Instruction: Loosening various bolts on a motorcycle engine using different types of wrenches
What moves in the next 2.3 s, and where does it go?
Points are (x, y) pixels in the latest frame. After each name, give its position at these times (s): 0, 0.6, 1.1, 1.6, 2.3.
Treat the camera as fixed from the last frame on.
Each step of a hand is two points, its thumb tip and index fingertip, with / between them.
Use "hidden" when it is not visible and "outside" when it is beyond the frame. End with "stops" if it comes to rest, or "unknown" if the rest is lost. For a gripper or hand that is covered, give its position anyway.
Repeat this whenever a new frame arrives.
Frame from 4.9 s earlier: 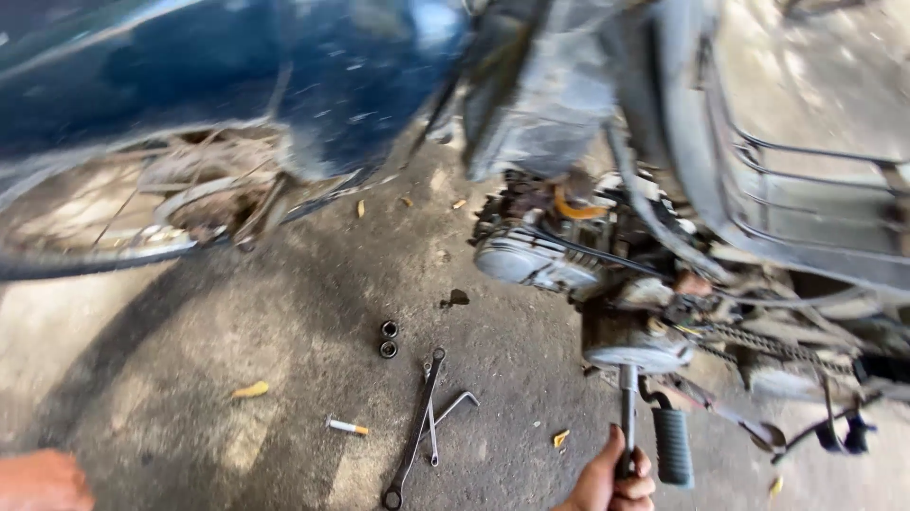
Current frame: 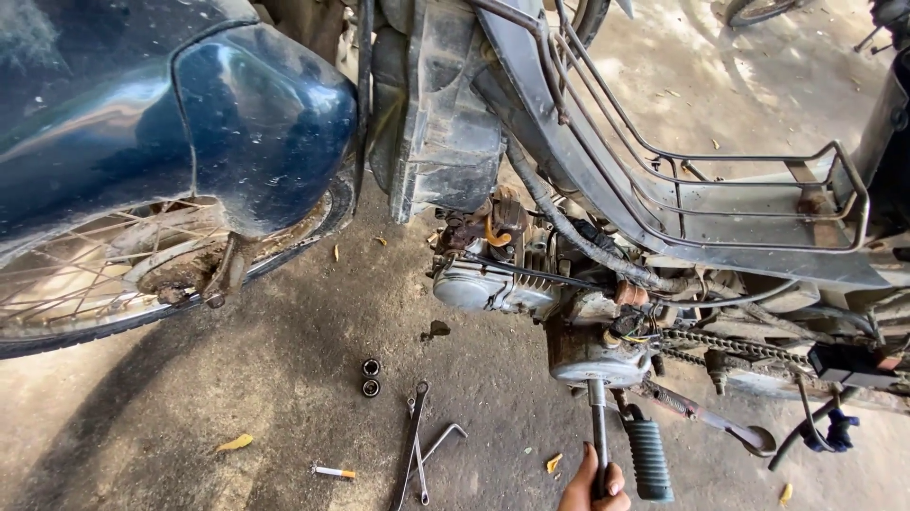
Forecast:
long L-shaped socket wrench: hidden hidden (612, 464) (601, 470) (767, 494)
left hand: (584, 446)/(607, 488) (594, 441)/(616, 487) (510, 380)/(517, 377) (439, 249)/(441, 233) (447, 239)/(444, 230)

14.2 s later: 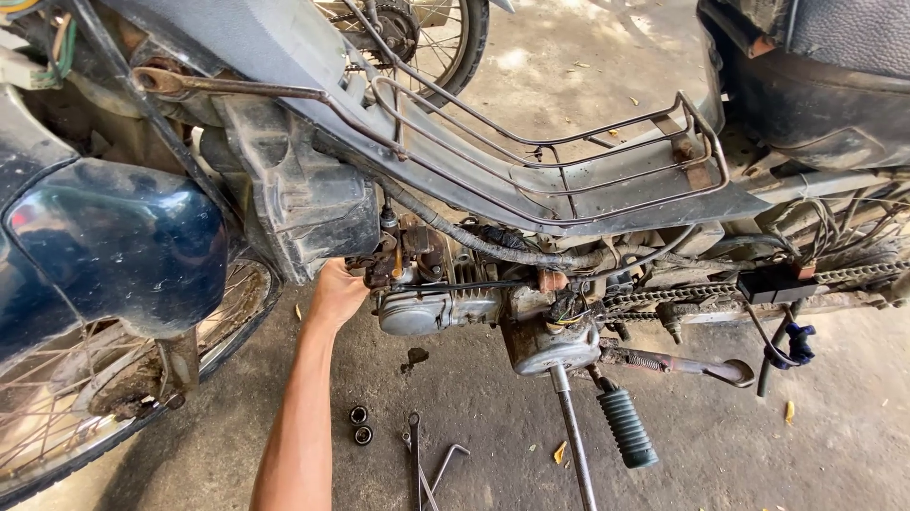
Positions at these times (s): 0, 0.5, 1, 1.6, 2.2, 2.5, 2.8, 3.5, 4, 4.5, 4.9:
long L-shaped socket wrench: hidden hidden (602, 445) (601, 482) outside outside outside stops
small silver ring wrench: (424, 483) (424, 483) (424, 483) (424, 483) (424, 483) (416, 480) (455, 446) (355, 354) (360, 305) (367, 308) (368, 312)
left hand: (389, 264)/(388, 269) (395, 267)/(391, 268) (334, 306)/(316, 276) (351, 442)/(401, 403) (381, 489)/(387, 492) outside (432, 501)/(445, 503) (331, 398)/(325, 360) (346, 331)/(342, 299) (361, 331)/(356, 301) (359, 340)/(374, 342)

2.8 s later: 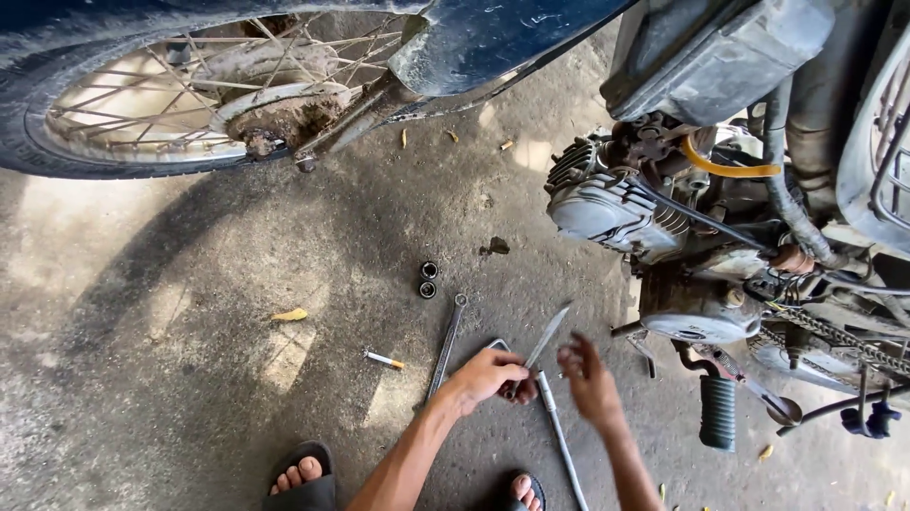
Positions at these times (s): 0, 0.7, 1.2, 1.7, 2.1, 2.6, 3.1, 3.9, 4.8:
small silver ring wrench: (545, 341) (523, 211) (551, 168) (556, 176) (550, 180) (566, 182) (602, 203) (600, 224) (616, 196)
small L-shaped key wrench: (492, 345) (492, 345) (492, 345) (492, 345) (492, 345) (492, 345) (492, 345) (493, 343) (576, 119)
left hand: (525, 374)/(537, 381) (514, 237)/(534, 199) (561, 183)/(578, 149) (574, 192)/(589, 160) (565, 199)/(567, 210) (586, 198)/(591, 221) (644, 204)/(655, 224) (490, 343)/(481, 337) (565, 115)/(573, 111)
right hand: (565, 355)/(573, 334) (604, 232)/(592, 249) (744, 346)/(809, 319) (737, 364)/(778, 353) (724, 362)/(742, 353) (718, 364)/(739, 355) (746, 336)/(753, 317) (605, 188)/(590, 189) (599, 176)/(591, 176)

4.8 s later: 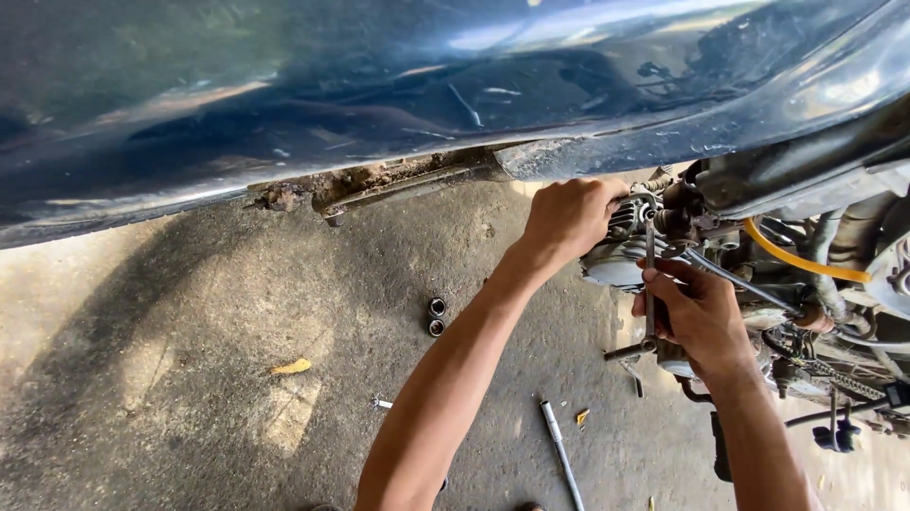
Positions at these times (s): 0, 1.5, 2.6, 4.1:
small silver ring wrench: (650, 280) (666, 279) (697, 287) (626, 268)
small L-shaped key wrench: (623, 202) (631, 270) (638, 263) (643, 214)
left hand: (614, 198)/(622, 193) (643, 227)/(638, 239) (647, 243)/(651, 222) (628, 226)/(630, 225)
right hand: (652, 274)/(638, 267) (670, 277)/(656, 264) (700, 272)/(684, 268) (631, 273)/(624, 259)

